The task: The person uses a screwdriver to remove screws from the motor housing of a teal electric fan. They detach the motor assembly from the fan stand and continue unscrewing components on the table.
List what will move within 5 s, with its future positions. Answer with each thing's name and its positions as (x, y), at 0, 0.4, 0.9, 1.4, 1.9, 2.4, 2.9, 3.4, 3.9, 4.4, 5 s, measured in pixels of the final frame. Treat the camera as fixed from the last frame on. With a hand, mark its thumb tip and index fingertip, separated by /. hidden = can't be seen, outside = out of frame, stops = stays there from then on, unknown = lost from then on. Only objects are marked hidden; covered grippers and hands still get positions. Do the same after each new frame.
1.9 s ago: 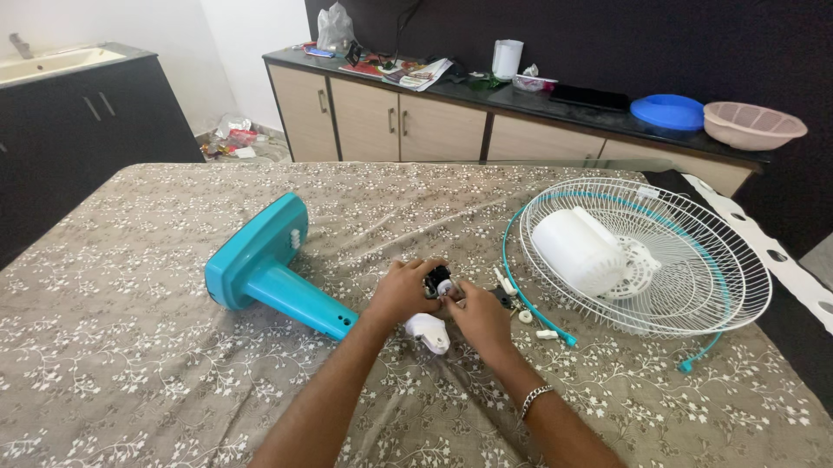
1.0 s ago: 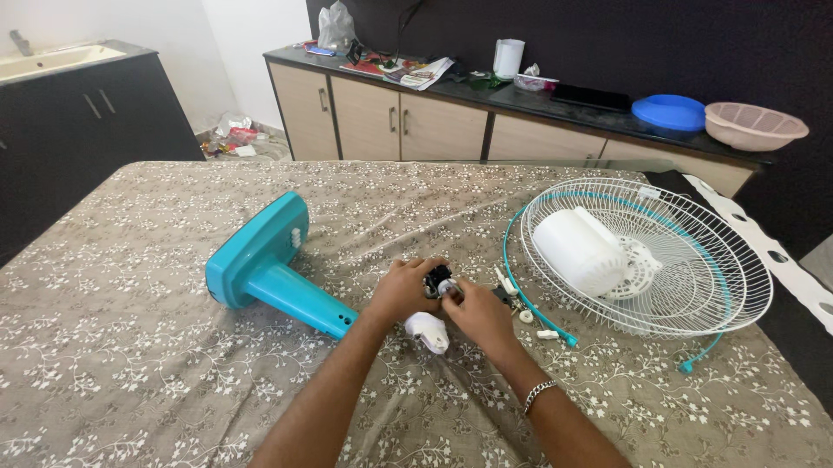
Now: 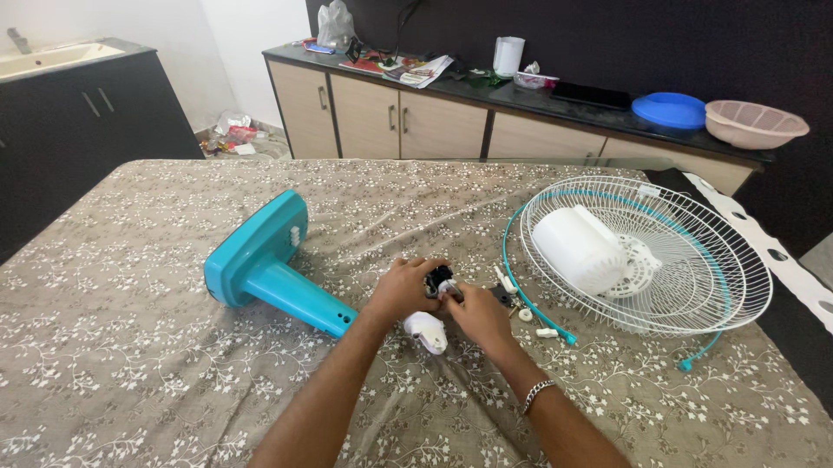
green-handled screwdriver: (457, 295) (461, 299) (465, 303) (468, 303) (464, 306) (467, 306) (470, 305) (472, 303) (468, 307) (479, 302) (532, 293)
left hand: (439, 305)/(446, 261) (435, 309)/(446, 264) (438, 310)/(447, 266) (437, 312)/(451, 268) (436, 312)/(452, 269) (435, 315)/(451, 269) (437, 314)/(451, 269) (438, 314)/(452, 270) (438, 314)/(453, 269) (434, 317)/(455, 271) (431, 323)/(457, 272)
right hand: (444, 298)/(454, 298) (447, 294)/(453, 307) (449, 296)/(456, 310) (443, 303)/(453, 307) (447, 305)/(454, 310) (447, 309)/(452, 306) (446, 308)/(450, 306) (450, 309)/(454, 305) (447, 307)/(452, 307) (463, 297)/(466, 300) (526, 297)/(519, 287)

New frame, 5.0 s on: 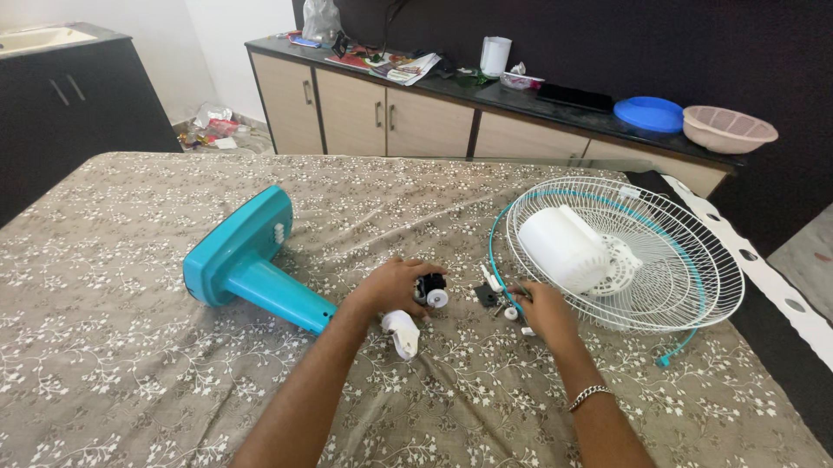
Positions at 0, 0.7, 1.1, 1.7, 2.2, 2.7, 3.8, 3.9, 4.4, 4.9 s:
metal fan motor assembly: (423, 287) (422, 288) (416, 294) (416, 294) (407, 292) (406, 290) (423, 285) stops
white plastic fan neck joint: (402, 333) (402, 333) (402, 333) (402, 333) (402, 333) (366, 327) (384, 279) (387, 277) (391, 279) (395, 274)
green-handled screwdriver: (519, 292) hidden hidden hidden (492, 332) stops
left hand: (419, 322)/(445, 271) (435, 308)/(435, 265) (422, 277)/(420, 255) (268, 293)/(232, 302) (290, 293)/(236, 295) (391, 335)/(373, 299) (401, 311)/(365, 286) (404, 315)/(370, 284) (399, 296)/(383, 275) (395, 297)/(400, 289)
right hand: (513, 297)/(507, 287) (462, 297)/(465, 288) (467, 302)/(468, 277) (448, 320)/(458, 291) (421, 322)/(406, 258) (404, 315)/(407, 271) (423, 284)/(435, 268) (426, 283)/(439, 269) (426, 284)/(440, 268) (434, 280)/(442, 267)

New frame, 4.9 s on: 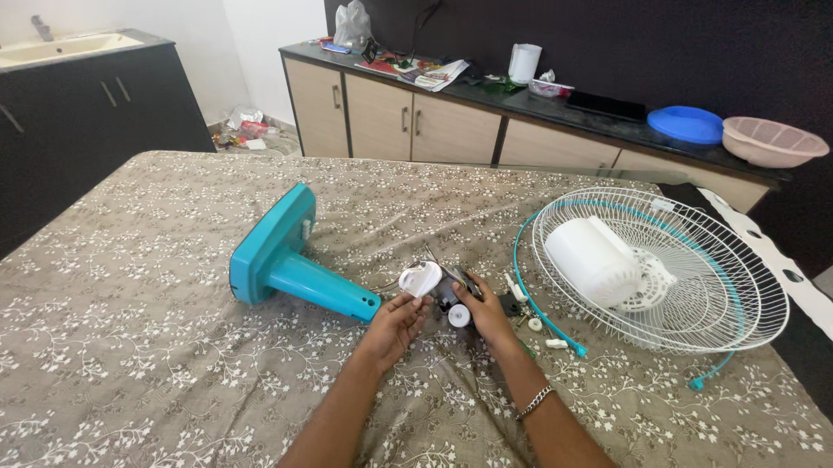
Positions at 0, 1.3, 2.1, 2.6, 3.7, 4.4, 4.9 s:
teal fan stand with base: (288, 264) (288, 264) (288, 264) (288, 261) (307, 311) (347, 331) (404, 293)
metal fan motor assembly: (452, 290) (442, 296) (440, 295) (436, 292) (392, 256) (400, 256) (400, 256)
white plastic fan neck joint: (419, 279) (403, 301) (392, 308) (392, 308) (392, 308) (392, 308) hidden
left hand: (416, 303)/(421, 295) (406, 303)/(393, 300) (310, 280)/(285, 294) (279, 275)/(228, 264) (247, 289)/(217, 268) (292, 291)/(297, 277) (349, 291)/(345, 281)
right hand: (456, 287)/(464, 274) (434, 303)/(458, 275) (430, 304)/(454, 281) (432, 294)/(439, 289) (392, 259)/(404, 248) (434, 279)/(441, 273) (503, 292)/(461, 287)

